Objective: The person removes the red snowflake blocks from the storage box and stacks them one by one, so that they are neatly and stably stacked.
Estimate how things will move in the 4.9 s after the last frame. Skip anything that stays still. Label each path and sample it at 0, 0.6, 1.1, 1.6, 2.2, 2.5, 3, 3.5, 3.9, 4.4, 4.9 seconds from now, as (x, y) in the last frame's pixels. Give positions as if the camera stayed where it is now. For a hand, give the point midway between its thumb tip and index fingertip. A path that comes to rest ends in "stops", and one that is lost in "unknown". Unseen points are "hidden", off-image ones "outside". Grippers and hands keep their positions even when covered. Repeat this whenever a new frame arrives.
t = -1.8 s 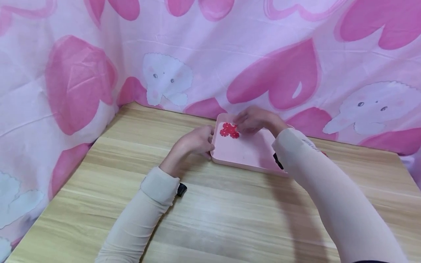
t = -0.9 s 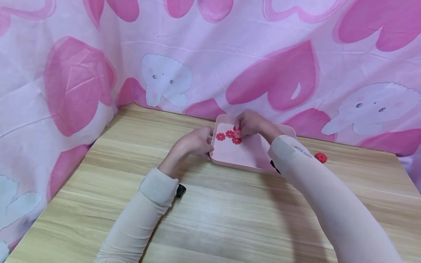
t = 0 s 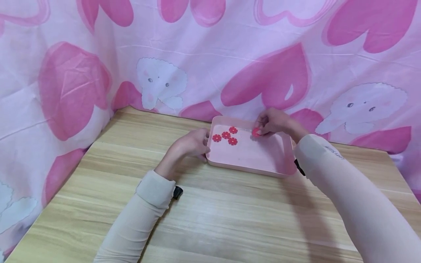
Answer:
red snowflake block: (256, 132) (284, 132) (308, 138) (317, 151) (316, 154) stops
right hand: (258, 132) (285, 132) (312, 139) (321, 151) (320, 155) (320, 155) (316, 151) (303, 140) (285, 135) (265, 131) (252, 131)

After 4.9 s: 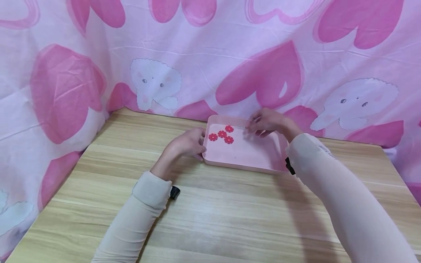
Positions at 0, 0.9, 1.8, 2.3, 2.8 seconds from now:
red snowflake block: (229, 140) (229, 140) (229, 140) (231, 139) (242, 134)
right hand: (247, 130) (234, 133) (230, 140) (232, 137) (244, 132)

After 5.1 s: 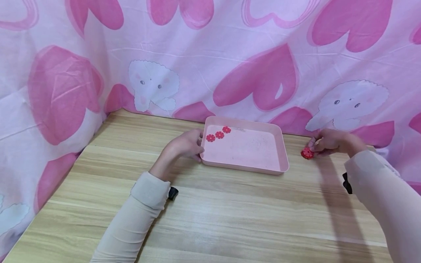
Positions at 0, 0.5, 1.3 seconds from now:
right hand: (313, 151) (312, 151) (289, 139)

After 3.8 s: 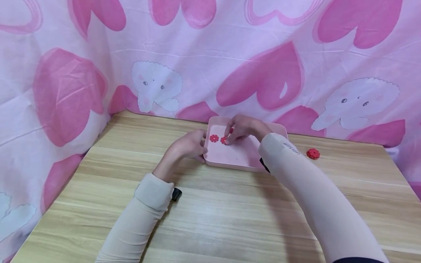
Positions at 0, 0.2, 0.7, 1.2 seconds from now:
right hand: (226, 140) (227, 141) (227, 138) (233, 134)

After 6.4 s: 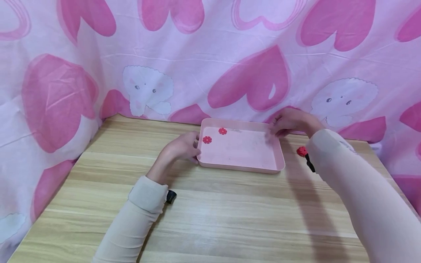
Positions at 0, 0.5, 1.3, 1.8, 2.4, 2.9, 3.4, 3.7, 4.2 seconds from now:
red snowflake block: (222, 131) (222, 131) (222, 131) (223, 140) (224, 140) (231, 138) (248, 134) (260, 134) (281, 135)
right hand: (271, 133) (251, 130) (227, 133) (226, 140) (228, 141) (233, 137) (250, 134) (263, 134) (284, 135)

